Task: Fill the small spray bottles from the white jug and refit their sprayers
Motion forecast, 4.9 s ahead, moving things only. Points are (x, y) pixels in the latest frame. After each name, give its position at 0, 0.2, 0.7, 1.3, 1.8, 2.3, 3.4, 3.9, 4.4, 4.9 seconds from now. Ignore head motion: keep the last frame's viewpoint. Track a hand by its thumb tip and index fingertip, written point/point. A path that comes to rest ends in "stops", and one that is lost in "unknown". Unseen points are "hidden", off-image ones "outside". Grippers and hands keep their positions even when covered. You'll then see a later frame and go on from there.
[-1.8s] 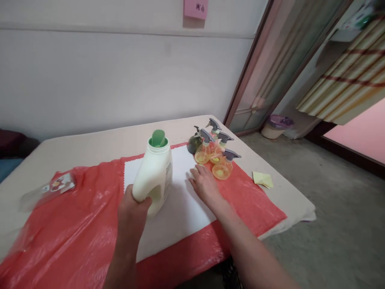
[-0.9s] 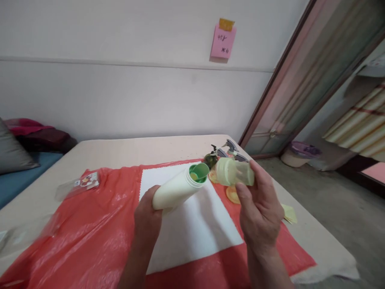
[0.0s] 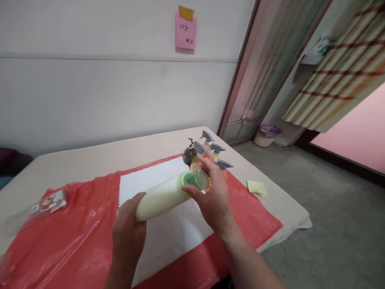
white jug with green spout: (167, 197) (155, 194) (147, 190) (146, 192) (147, 193) (149, 193) (148, 190) (137, 190) stops
translucent green jug cap: (194, 181) (177, 172) (145, 157) (147, 159) (145, 162) (151, 160) (146, 160) (128, 157) (126, 154) (126, 154)
left hand: (140, 211)/(144, 195) (136, 207)/(135, 194) (137, 205)/(119, 188) (128, 200)/(111, 194) (129, 199)/(121, 192) (128, 197)/(120, 190) (143, 196)/(121, 191) (135, 195)/(110, 197) (156, 206)/(128, 196) (179, 211)/(159, 188)
right hand: (184, 185)/(198, 157) (201, 174)/(214, 150) (224, 162)/(227, 156) (168, 199)/(171, 175) (164, 203)/(165, 181) (173, 193)/(170, 182) (170, 201)/(167, 190) (166, 207)/(167, 185) (179, 190)/(176, 182) (194, 189)/(195, 162)

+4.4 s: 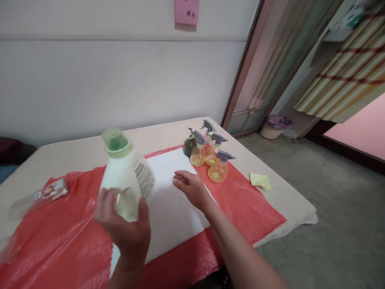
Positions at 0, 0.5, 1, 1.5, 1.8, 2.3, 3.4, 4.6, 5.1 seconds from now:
translucent green jug cap: (116, 142) (116, 142) (116, 142) (116, 142) (116, 142) (122, 144) (254, 161) (174, 174) (174, 174)
round yellow spray bottle: (218, 171) (218, 171) (218, 171) (218, 171) (218, 171) (218, 171) (218, 171) (214, 173) (181, 186)
grey and peach trigger sprayer: (224, 157) (224, 157) (224, 157) (224, 157) (224, 157) (224, 157) (224, 157) (224, 157) (206, 145)
left hand: (148, 197)/(118, 186) (174, 201)/(154, 178) (175, 200)/(155, 177) (171, 198)/(167, 183) (152, 194)/(152, 187) (124, 191)/(103, 180) (105, 196)/(97, 185) (118, 198)/(104, 186) (191, 215)/(163, 184)
right hand: (174, 181)/(173, 173) (190, 180)/(193, 152) (189, 182)/(188, 155) (186, 179)/(183, 174) (214, 164)/(217, 171) (200, 166)/(204, 166) (266, 167)/(258, 142) (215, 162)/(220, 160) (194, 159)/(191, 161)

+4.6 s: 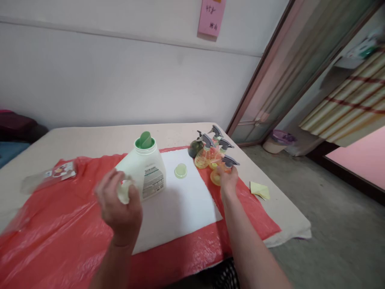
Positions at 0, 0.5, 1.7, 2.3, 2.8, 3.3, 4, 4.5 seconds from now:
round yellow spray bottle: (218, 176) (192, 180) (183, 196) (153, 181) (167, 177) (184, 150) (203, 153) hidden
grey and peach trigger sprayer: (229, 162) (219, 146) (258, 147) (183, 182) (179, 184) (175, 187) stops
left hand: (133, 183)/(124, 170) (196, 209)/(172, 178) (163, 187)/(189, 198) (144, 195)/(158, 176) (177, 195)/(161, 170) (118, 171)/(112, 165) (156, 183)/(142, 168) (160, 185)/(136, 175)
right hand: (220, 165)/(225, 164) (207, 157)/(201, 159) (243, 149)/(231, 150) (186, 186)/(192, 185) (182, 172)/(165, 172) (195, 144)/(193, 141) (219, 146)/(212, 144) unknown

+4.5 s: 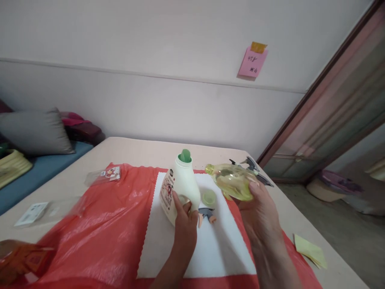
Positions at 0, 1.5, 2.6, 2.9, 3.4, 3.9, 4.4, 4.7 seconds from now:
round yellow spray bottle: hidden (190, 140) (226, 192) (199, 213) (212, 224) (224, 233) (224, 234) (222, 229)
grey and peach trigger sprayer: (206, 214) (206, 214) (206, 214) (208, 213) (210, 211) (361, 211) (327, 200) (263, 199)
left hand: (194, 208)/(172, 192) (193, 209)/(170, 193) (194, 219)/(180, 202) (213, 226)/(185, 200) unknown

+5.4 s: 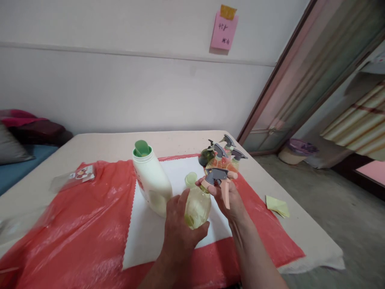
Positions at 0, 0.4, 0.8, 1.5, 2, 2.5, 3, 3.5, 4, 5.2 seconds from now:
white jug with green spout: (152, 179) (152, 179) (152, 179) (152, 179) (152, 179) (152, 179) (152, 179) (152, 179) (152, 179) (163, 180)
round yellow spray bottle: (197, 206) (201, 209) (199, 208) (191, 204) (191, 204) (204, 204) (204, 207) (208, 211) (193, 210) (133, 168)
grey and peach trigger sprayer: (218, 177) (222, 177) (219, 178) (215, 177) (221, 177) (239, 170) (237, 171) (240, 172) (219, 173) (127, 155)
left hand: (200, 220)/(188, 190) (205, 227)/(192, 191) (201, 226)/(189, 190) (190, 212)/(188, 192) (195, 214)/(191, 195) (209, 223)/(191, 194) (196, 211)/(192, 192) (206, 223)/(199, 193) (195, 231)/(179, 191) (138, 172)/(120, 167)
right hand: (208, 187)/(205, 182) (212, 187)/(208, 180) (208, 187)/(206, 181) (201, 185)/(202, 185) (205, 180)/(203, 180) (223, 176)/(216, 175) (220, 177)/(216, 176) (222, 180)/(213, 179) (210, 182)/(198, 176) (177, 204)/(175, 194)

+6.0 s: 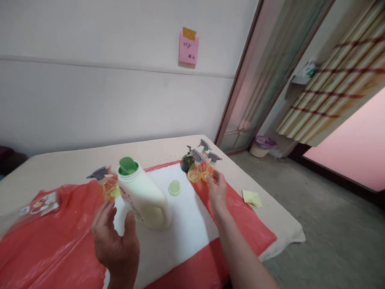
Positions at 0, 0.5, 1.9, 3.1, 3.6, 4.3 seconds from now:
tall ribbed yellow spray bottle: (209, 171) (216, 171) (135, 231) (163, 168) (146, 156) (126, 144)
grey and green trigger sprayer: (214, 158) (227, 155) (202, 176) (181, 210) stops
left hand: (134, 210)/(112, 203) (146, 216)/(133, 206) (123, 223)/(155, 218) (131, 214)/(135, 211) stops
right hand: (208, 175)/(211, 171) (219, 156)/(222, 157) (203, 180)/(204, 189) (168, 178)/(176, 160) (144, 163)/(156, 131) (113, 142)/(127, 119)

